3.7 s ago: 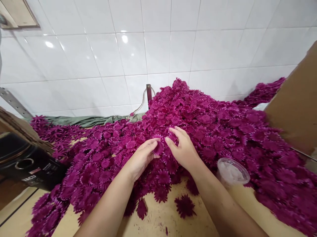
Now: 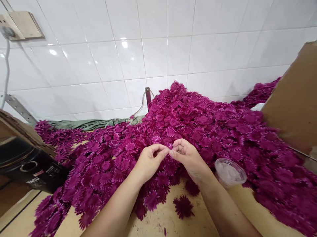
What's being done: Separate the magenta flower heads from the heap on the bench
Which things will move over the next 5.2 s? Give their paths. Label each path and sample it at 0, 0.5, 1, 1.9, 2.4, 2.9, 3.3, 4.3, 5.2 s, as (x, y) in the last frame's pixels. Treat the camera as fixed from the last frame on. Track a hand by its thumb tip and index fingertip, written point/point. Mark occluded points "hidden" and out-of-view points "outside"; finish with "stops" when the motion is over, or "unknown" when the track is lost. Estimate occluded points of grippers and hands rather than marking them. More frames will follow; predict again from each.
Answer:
magenta flower head: (168, 147) (166, 148) (163, 149) (174, 143) (169, 141) hidden hidden hidden hidden
magenta flower head: hidden hidden hidden hidden hidden hidden hidden (121, 149) (212, 145)
left hand: (168, 150)/(167, 150) (167, 147)/(164, 150) (171, 149)/(164, 155) (175, 140)/(168, 150) (169, 133)/(162, 148) (121, 141)/(128, 137) (112, 141)/(111, 142) (120, 156)/(120, 144) (160, 155)/(162, 150)
right hand: (168, 152)/(174, 148) (172, 148)/(172, 147) (169, 148)/(168, 149) (176, 135)/(179, 131) (181, 129)/(185, 130) (183, 137)/(180, 135) (169, 148)/(168, 148) (121, 150)/(123, 150) (203, 137)/(214, 152)

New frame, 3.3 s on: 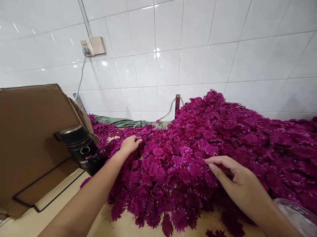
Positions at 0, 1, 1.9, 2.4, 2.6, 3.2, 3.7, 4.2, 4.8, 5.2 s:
magenta flower head: hidden (152, 153) (278, 178) (252, 178) (243, 178) (221, 178) (194, 172) (186, 173) hidden hidden
left hand: (141, 142)/(139, 143) (152, 159)/(152, 148) (198, 171)/(198, 166) unknown
right hand: (209, 165)/(204, 164) (153, 153)/(154, 154) (263, 164)/(279, 189) unknown

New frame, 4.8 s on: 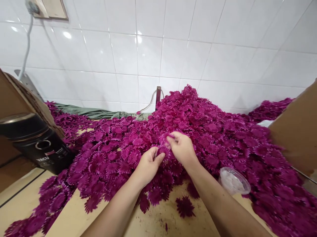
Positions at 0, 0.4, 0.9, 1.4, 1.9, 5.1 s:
magenta flower head: (166, 144) (163, 146) (161, 152) (159, 158) hidden hidden
left hand: (168, 154)/(165, 158) (164, 150)/(160, 157) (161, 152)/(161, 161) (165, 157)/(165, 159) (154, 148)/(150, 161) (160, 162)/(160, 170)
right hand: (172, 136)/(168, 137) (167, 142)/(167, 133) (161, 151)/(157, 153) (177, 134)/(174, 127) (167, 179)/(166, 153) unknown

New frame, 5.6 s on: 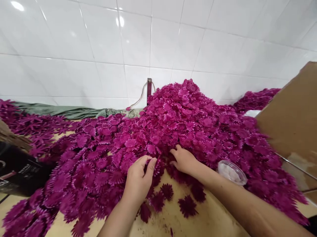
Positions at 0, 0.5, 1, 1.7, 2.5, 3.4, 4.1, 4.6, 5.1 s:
stack of magenta flower heads: hidden hidden (147, 156) (171, 167) (174, 168) (172, 170) (177, 168) (178, 167) (181, 170)
left hand: (155, 159)/(155, 166) (154, 159)/(154, 165) (148, 156)/(148, 155) (178, 171)/(175, 170) (177, 165)/(175, 174) (175, 171)/(172, 176) (179, 173)/(173, 163) (175, 168)/(174, 164) (186, 174)/(183, 162)
right hand: (173, 162)/(171, 154) (152, 158)/(152, 151) (148, 160)/(144, 146) (171, 161)/(164, 161) (174, 169)/(171, 166) (174, 165)/(170, 157) (177, 165)/(176, 171) (178, 170)/(173, 170) (185, 163)/(184, 174)

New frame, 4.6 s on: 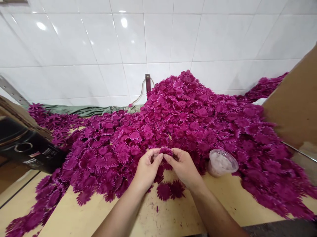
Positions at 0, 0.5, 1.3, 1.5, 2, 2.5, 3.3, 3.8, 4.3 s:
stack of magenta flower heads: (165, 153) (167, 155) (165, 154) (163, 152) (163, 155) (166, 158) (169, 156) (169, 160) (196, 176)
left hand: (162, 154)/(162, 151) (171, 159)/(170, 150) (167, 155)/(165, 153) (166, 153)/(163, 151) (165, 150)/(164, 157) (164, 164)/(169, 152) (169, 158)/(167, 152) (166, 152)/(161, 158) (160, 139)/(161, 140)
right hand: (163, 156)/(160, 156) (169, 149)/(170, 159) (167, 152)/(170, 160) (165, 158)/(166, 159) (163, 156)/(162, 154) (167, 159)/(162, 149) (173, 155)/(170, 151) (172, 156)/(170, 159) (192, 180)/(187, 177)

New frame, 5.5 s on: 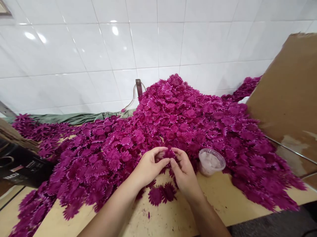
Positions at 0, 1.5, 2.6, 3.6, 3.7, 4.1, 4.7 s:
stack of magenta flower heads: (168, 156) (172, 211) (181, 174) (169, 163) (168, 163) (162, 164) hidden
left hand: (169, 159)/(169, 148) (146, 132)/(148, 134) (152, 133)/(150, 140) (169, 154)/(157, 163) (169, 156)/(158, 165) (164, 160)/(158, 162) (159, 153)/(152, 161)
right hand: (171, 158)/(171, 150) (173, 191)/(170, 178) (176, 169)/(174, 170) (167, 162)/(164, 162) (169, 159)/(167, 161) (173, 159)/(173, 149) (174, 157)/(172, 159)

